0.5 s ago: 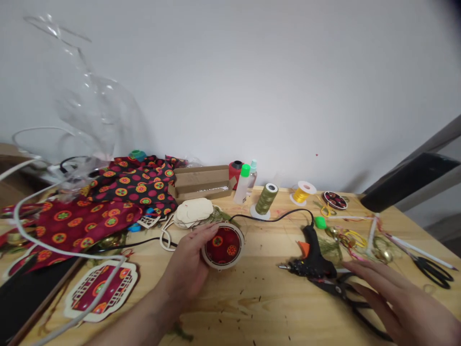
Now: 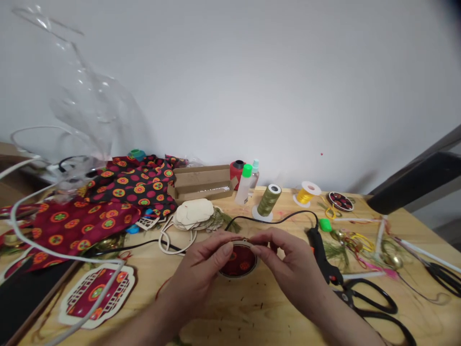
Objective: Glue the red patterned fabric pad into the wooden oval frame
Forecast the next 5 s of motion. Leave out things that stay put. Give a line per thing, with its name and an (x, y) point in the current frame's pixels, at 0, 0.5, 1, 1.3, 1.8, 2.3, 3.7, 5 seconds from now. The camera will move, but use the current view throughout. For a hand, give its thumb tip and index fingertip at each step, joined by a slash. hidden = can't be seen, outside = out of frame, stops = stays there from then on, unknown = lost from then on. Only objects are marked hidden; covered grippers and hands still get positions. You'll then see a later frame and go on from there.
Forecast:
round wooden frame with red patterned fabric: (238, 259) (240, 258) (245, 255) (249, 249) (247, 248) (248, 262) (251, 253) (241, 246)
left hand: (233, 244)/(240, 237) (240, 256)/(244, 244) (234, 240)/(239, 234) (236, 243)/(242, 239) (234, 242)/(242, 239) (240, 245)/(248, 250) (243, 262)/(252, 250) (241, 255)/(244, 248)
right hand: (255, 246)/(249, 245) (258, 250)/(252, 256) (262, 240)/(256, 245) (263, 232)/(259, 234) (259, 229)/(253, 237) (256, 242)/(256, 253) (259, 233)/(260, 242) (252, 250)/(247, 252)

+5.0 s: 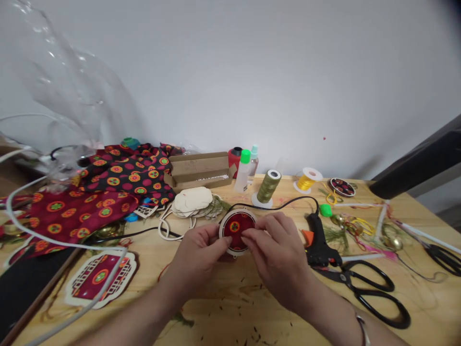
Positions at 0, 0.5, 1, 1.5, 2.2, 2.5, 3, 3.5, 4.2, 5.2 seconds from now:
round wooden frame with red patterned fabric: (238, 231) (240, 232) (236, 228) (233, 224) (237, 228) (238, 229) (232, 222) (232, 221) (239, 228) (233, 223)
left hand: (239, 239)/(242, 233) (239, 241)/(244, 234) (237, 236)/(241, 230) (232, 229)/(235, 225) (239, 235)/(242, 226) (239, 236)/(244, 226) (232, 228)/(233, 224) (232, 227)/(235, 222) (236, 237)/(243, 228) (232, 228)/(234, 223)
right hand: (250, 235)/(245, 237) (248, 237)/(245, 241) (238, 260)/(235, 270) (220, 340)/outside (248, 233)/(245, 239) (251, 233)/(247, 246) outside (246, 242)/(241, 248) (248, 237)/(245, 243) unknown

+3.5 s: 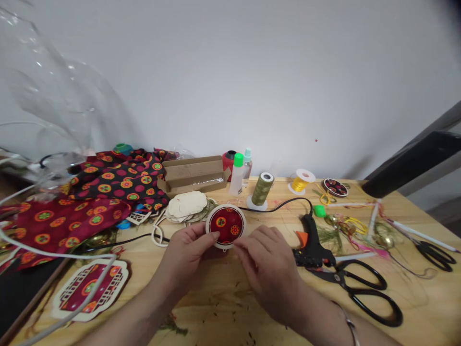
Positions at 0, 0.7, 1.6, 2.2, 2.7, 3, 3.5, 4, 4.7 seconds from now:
round wooden frame with red patterned fabric: (225, 226) (232, 232) (226, 227) (229, 230) (229, 229) (225, 224) (238, 238) (234, 248) (243, 244)
left hand: (225, 232)/(229, 227) (230, 241)/(237, 232) (225, 233)/(227, 228) (230, 236)/(234, 228) (228, 235)/(232, 229) (222, 230)/(226, 222) (233, 244)/(239, 227) (234, 244)/(240, 236) (218, 225)/(231, 225)

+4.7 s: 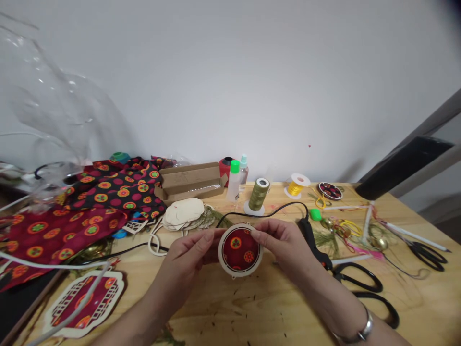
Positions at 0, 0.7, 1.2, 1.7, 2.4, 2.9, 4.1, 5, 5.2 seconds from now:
round wooden frame with red patterned fabric: (241, 250) (246, 236) (340, 321) (232, 344) outside (238, 273) (235, 254) (231, 251) (236, 242)
left hand: (215, 232)/(228, 231) (204, 224)/(209, 226) (220, 240)/(223, 241) (213, 237)/(210, 210) (224, 236)/(230, 236) (233, 260)/(245, 246) (224, 245)/(232, 231) (226, 238)/(230, 228) (223, 236)/(233, 231)
right hand: (249, 232)/(251, 235) (260, 223)/(257, 226) (304, 257)/(291, 263) (234, 308)/(231, 309) (234, 312)/(233, 314) (244, 251)/(245, 254) (247, 241)/(243, 241) (241, 248)/(245, 256) (246, 238)/(248, 246)

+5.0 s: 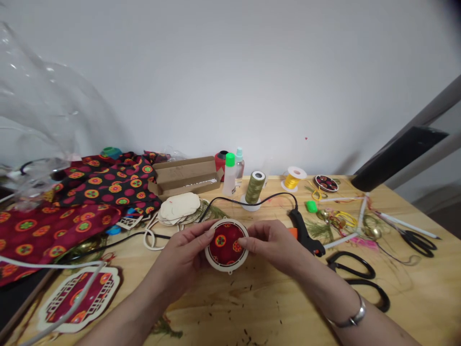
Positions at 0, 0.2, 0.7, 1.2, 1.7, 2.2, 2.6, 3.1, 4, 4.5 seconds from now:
round wooden frame with red patterned fabric: (227, 244) (232, 235) (234, 228) (230, 224) (225, 242) (232, 252) (233, 260) (224, 252) (231, 248) (227, 246)
left hand: (221, 231)/(225, 222) (217, 229)/(228, 225) (221, 235)/(227, 229) (218, 231)/(222, 225) (216, 227)/(223, 219) (227, 242)/(234, 227) (228, 248)/(239, 237) (216, 232)/(220, 228) (220, 235)/(228, 228) (222, 239)/(226, 230)
right hand: (237, 241)/(241, 249) (241, 231)/(244, 239) (244, 224)/(248, 235) (238, 232)/(242, 244) (236, 250)/(248, 258) (239, 238)/(238, 232) (242, 241)/(240, 248) (240, 229)/(241, 247) (241, 229)/(245, 241) (243, 241)/(241, 248)

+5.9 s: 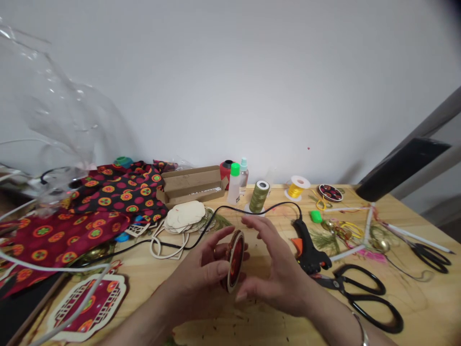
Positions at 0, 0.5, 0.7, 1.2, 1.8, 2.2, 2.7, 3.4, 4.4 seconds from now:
round wooden frame with red patterned fabric: (235, 261) (234, 257) (234, 256) (239, 246) (239, 248) (227, 237) (225, 234) (229, 239) (232, 245)
black hot glue gun with glue stick: (310, 255) (310, 255) (310, 255) (310, 255) (310, 255) (310, 255) (308, 256) (288, 240) (288, 240)
left hand: (228, 264)/(236, 229) (233, 263)/(235, 228) (232, 265)/(234, 228) (239, 272)/(237, 235) (227, 241)/(232, 233) (215, 232)/(218, 227) (215, 231)/(216, 227) (219, 233)/(222, 228) (223, 237)/(226, 232)
right hand: (233, 297)/(244, 219) (238, 286)/(233, 229) (237, 287)/(234, 230) (238, 267)/(245, 220) (260, 223)/(253, 224) (326, 232)/(315, 239) (335, 255)/(327, 263) (279, 208)/(278, 184) (259, 188)/(257, 177)

